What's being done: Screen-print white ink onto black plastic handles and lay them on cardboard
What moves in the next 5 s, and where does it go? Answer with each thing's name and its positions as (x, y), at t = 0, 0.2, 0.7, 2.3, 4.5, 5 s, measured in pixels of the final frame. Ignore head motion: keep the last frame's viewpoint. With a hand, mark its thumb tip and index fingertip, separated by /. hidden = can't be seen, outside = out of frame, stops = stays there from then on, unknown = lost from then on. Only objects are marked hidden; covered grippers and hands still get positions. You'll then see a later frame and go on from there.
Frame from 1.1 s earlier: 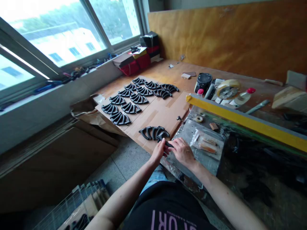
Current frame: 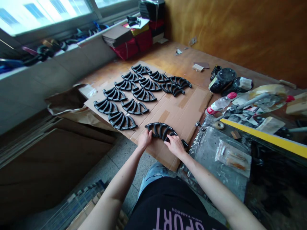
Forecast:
screen-printing frame with yellow edge: (269, 138) (269, 138) (269, 138) (269, 138) (267, 158) (263, 161)
bunch of nested black handles: (164, 132) (164, 129) (163, 125) (197, 111) stops
left hand: (151, 131)/(150, 135) (154, 131)/(151, 131) (167, 137)/(164, 132) (174, 139)/(167, 133) (279, 148)/(271, 146) (282, 149)/(269, 149)
right hand: (166, 142)/(168, 136) (167, 143)/(167, 135) (166, 141)/(168, 132) (283, 210)/(291, 214) (229, 147)/(229, 143) unknown

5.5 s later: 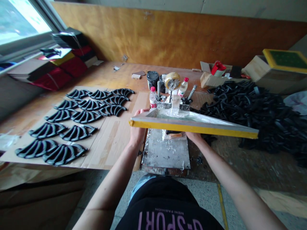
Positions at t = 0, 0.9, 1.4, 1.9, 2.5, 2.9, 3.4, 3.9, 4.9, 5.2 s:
screen-printing frame with yellow edge: (185, 121) (182, 125) (171, 143) (171, 143) (172, 143) (181, 132) (192, 112) stops
small ink-covered squeegee: (176, 104) (176, 104) (176, 110) (173, 124) (173, 127) (180, 102) stops
black plastic handle: (173, 132) hidden hidden hidden hidden hidden (169, 133) (160, 141) (131, 142) (131, 143)
left hand: (147, 114)/(150, 113) (147, 117)/(151, 116) (151, 139)/(149, 135) (150, 140)/(150, 136) (151, 139)/(150, 135) (143, 120)/(150, 121) (165, 139)/(168, 141) (167, 141)/(169, 141) (133, 146)/(129, 147) (137, 147)/(130, 145)
right hand: (185, 124)/(182, 125) (173, 141)/(170, 141) (177, 115)/(176, 107) (175, 126)/(173, 127) (173, 130)/(170, 128) (198, 108)/(197, 105) (175, 137)/(173, 137) (167, 139)/(164, 136) unknown

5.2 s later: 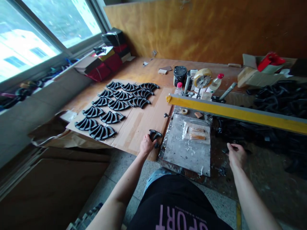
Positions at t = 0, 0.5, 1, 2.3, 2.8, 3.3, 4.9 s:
screen-printing frame with yellow edge: (235, 114) (235, 114) (243, 118) (236, 120) (236, 121) (206, 144) (226, 129)
black plastic handle: (152, 135) (152, 128) hidden hidden hidden (157, 130) (157, 130)
black plastic handle: (236, 150) (195, 131) (196, 132) (195, 131) (194, 131) hidden hidden
left hand: (156, 140)/(150, 137) (155, 130)/(149, 126) (175, 102)/(181, 106) (175, 106)/(178, 106) (175, 108)/(177, 106) (172, 125)/(174, 126) (176, 111)/(178, 110)
right hand: (227, 143)/(230, 144) (199, 135)/(194, 131) (186, 146)/(185, 137) (192, 127)/(190, 127) (190, 125)/(191, 128) (227, 117)/(226, 116) (236, 111)/(234, 109)

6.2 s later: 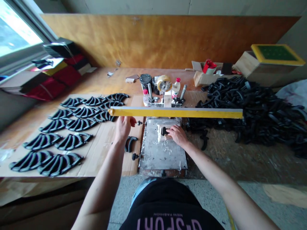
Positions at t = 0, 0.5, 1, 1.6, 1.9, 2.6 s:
screen-printing frame with yellow edge: (174, 112) (169, 143) (177, 118) (176, 118) (169, 139) (166, 143)
small ink-covered squeegee: (167, 100) (167, 100) (167, 100) (167, 100) (167, 100) (161, 131)
left hand: (130, 110)/(136, 114) (136, 130)/(143, 132) (134, 114)/(140, 114) (137, 115)/(140, 113) (137, 129)/(143, 130) (147, 141)/(145, 136)
right hand: (169, 134)/(167, 133) (188, 121)/(186, 121) (158, 138)/(160, 128) (155, 151)/(149, 149) (191, 125)/(188, 122) (168, 133)/(167, 136)

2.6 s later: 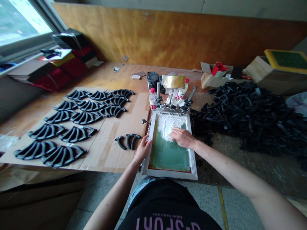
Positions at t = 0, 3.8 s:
small ink-covered squeegee: (173, 134) (176, 104)
left hand: (151, 140)/(150, 136) (145, 128)/(151, 129)

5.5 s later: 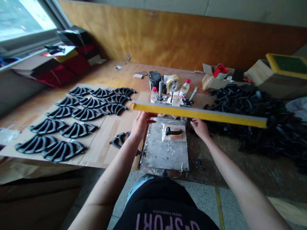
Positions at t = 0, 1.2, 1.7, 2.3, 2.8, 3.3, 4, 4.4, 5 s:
screen-printing frame with yellow edge: (193, 114) (188, 115) (188, 115) (188, 115) (191, 114) (175, 143) (170, 144) (171, 144) (188, 119)
small ink-covered squeegee: (176, 101) (176, 101) (176, 101) (176, 101) (176, 101) (176, 101) (176, 131) (174, 128) (176, 103)
black plastic handle: (174, 132) hidden hidden (112, 147) stops

